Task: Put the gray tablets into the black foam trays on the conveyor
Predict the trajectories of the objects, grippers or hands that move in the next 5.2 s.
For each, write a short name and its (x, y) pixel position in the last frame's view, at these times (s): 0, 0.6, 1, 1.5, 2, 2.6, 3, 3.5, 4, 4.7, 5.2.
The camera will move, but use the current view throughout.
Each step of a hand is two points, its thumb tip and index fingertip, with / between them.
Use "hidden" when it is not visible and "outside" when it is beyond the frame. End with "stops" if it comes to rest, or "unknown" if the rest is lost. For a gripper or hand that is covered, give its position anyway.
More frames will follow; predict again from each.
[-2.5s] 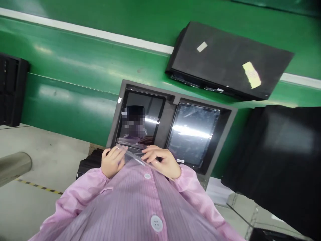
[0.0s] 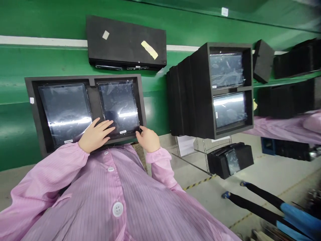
gray tablet in clear film: (67, 114) (67, 114) (67, 114) (67, 114) (67, 114) (67, 114) (67, 114) (74, 117) (63, 122) (76, 98) (56, 141)
gray tablet in clear film: (119, 108) (119, 108) (119, 108) (119, 108) (119, 108) (119, 108) (119, 108) (117, 110) (101, 114) (84, 112) (58, 143)
right hand: (139, 132)/(139, 128) (134, 110)/(136, 102) (129, 85)/(127, 85) (69, 160)/(71, 159) (73, 172)/(74, 169) (136, 119)/(138, 117) (136, 115)/(139, 105) (127, 111)/(135, 102) (115, 110)/(119, 103) (89, 113)/(98, 111) (76, 154)/(74, 129)

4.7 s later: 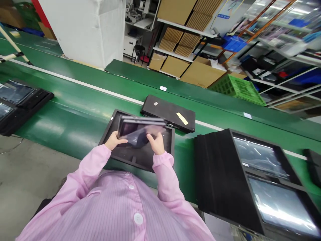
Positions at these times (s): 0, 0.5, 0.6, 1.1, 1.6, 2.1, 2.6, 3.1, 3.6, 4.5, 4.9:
gray tablet in clear film: (143, 125) (142, 136) (142, 134) (136, 138) (138, 137) (139, 134) (141, 133) (142, 132) (142, 134) (139, 132) (136, 128)
gray tablet in clear film: (140, 133) (137, 138) (137, 136) (132, 139) (133, 137) (135, 134) (137, 133) (137, 131) (137, 134) (134, 133) (132, 129)
left hand: (129, 140)/(125, 134) (120, 122)/(127, 124) (125, 113)/(132, 119) (126, 112)/(141, 114) (128, 110)/(143, 113) (132, 108)/(145, 111) (132, 107)/(142, 113) (134, 105)/(138, 111) (133, 109)/(141, 111) unknown
right hand: (144, 135)/(147, 137) (140, 149)/(139, 138) (142, 153)/(139, 136) (138, 145)/(136, 137) (139, 142)/(137, 135) (141, 140)/(138, 132) (143, 139)/(140, 131) (145, 141)/(140, 132) (143, 143)/(139, 134) (133, 158)/(136, 140) (130, 158)/(134, 138)

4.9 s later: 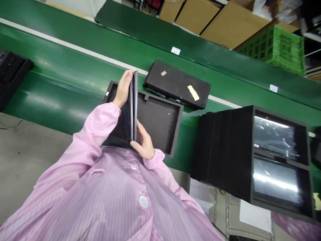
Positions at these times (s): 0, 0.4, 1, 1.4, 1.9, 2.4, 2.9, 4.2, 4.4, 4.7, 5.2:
gray tablet in clear film: (135, 107) (134, 110) (135, 112) (140, 119) (139, 110) (145, 118) (136, 117) (152, 117) (155, 116) (151, 119) (146, 119)
gray tablet in clear film: (131, 108) (130, 111) (131, 113) (135, 119) (133, 112) (139, 119) (131, 118) (146, 118) (148, 117) (145, 120) (140, 120)
left hand: (130, 72)/(136, 77) (130, 75)/(140, 72) (127, 80)/(142, 73) (130, 88)/(148, 84) (120, 79)/(132, 87) (150, 97)/(147, 90) (140, 89)/(146, 88) (155, 93)/(157, 89) (158, 91)/(160, 86) (141, 90)/(157, 87) (134, 90)/(152, 87)
right hand: (128, 142)/(133, 119) (133, 135)/(132, 119) (130, 136)/(133, 119) (124, 135)/(133, 113) (128, 140)/(132, 118) (123, 139)/(139, 112) (133, 137)/(137, 113) (150, 126)/(146, 115) (153, 124)/(148, 114) (152, 130)/(147, 117) (149, 134)/(141, 116)

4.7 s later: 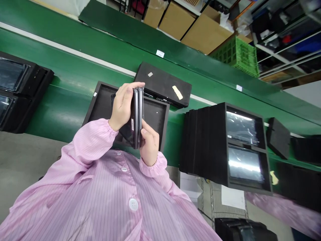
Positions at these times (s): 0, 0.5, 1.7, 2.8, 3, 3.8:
gray tablet in clear film: (140, 117) (135, 118) (121, 110) (123, 109) (123, 109) (125, 121)
gray tablet in clear film: (134, 118) (129, 119) (116, 113) (118, 110) (118, 110) (121, 121)
left hand: (128, 89)/(144, 87) (121, 89)/(139, 86) (104, 75)/(111, 71) (119, 74)/(123, 75) (119, 74)/(123, 75) (125, 115)/(135, 90)
right hand: (141, 129)/(136, 115) (139, 132)/(130, 115) (119, 145)/(123, 126) (124, 145)/(121, 123) (125, 144)/(122, 123) (125, 122)/(129, 103)

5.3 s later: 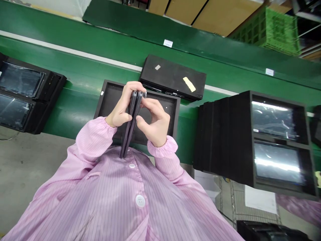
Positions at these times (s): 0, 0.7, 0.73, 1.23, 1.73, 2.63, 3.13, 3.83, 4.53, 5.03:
gray tablet in clear film: (132, 123) (135, 125) (135, 125) (133, 127) (127, 112) (134, 107) (133, 107) (133, 114) (164, 112) (152, 117)
gray tablet in clear film: (128, 123) (130, 125) (130, 125) (129, 127) hidden hidden hidden hidden (121, 114) (120, 111)
left hand: (133, 122)/(144, 92) (139, 117)/(148, 95) (139, 116)/(149, 95) (138, 116)/(145, 100) unknown
right hand: (137, 116)/(136, 101) (141, 110)/(143, 104) (141, 110)/(144, 105) (141, 111)/(142, 104) (139, 102)/(135, 109) (119, 134)/(119, 137) (113, 155)/(116, 156) (146, 120)/(148, 122) (157, 129)/(160, 121) (139, 116)/(138, 116)

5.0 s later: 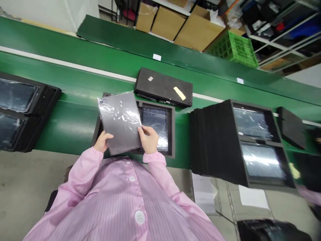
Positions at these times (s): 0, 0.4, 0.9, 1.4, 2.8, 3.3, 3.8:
gray tablet in clear film: (155, 129) (155, 129) (155, 129) (155, 129) (185, 145) (249, 157) (303, 167)
gray tablet in clear film: (121, 123) (126, 120) (126, 120) (130, 129) (130, 123) (212, 121) (285, 119)
black foam tray: (135, 126) (135, 126) (135, 126) (135, 126) (152, 133) (226, 138) (294, 143)
left hand: (113, 136)/(113, 131) (115, 137)/(114, 133) (113, 139)/(114, 134) (115, 136)/(119, 128) unknown
right hand: (140, 127)/(139, 127) (99, 158)/(97, 162) (122, 143)/(121, 146) (138, 131)/(138, 129) (192, 154)/(191, 151) unknown

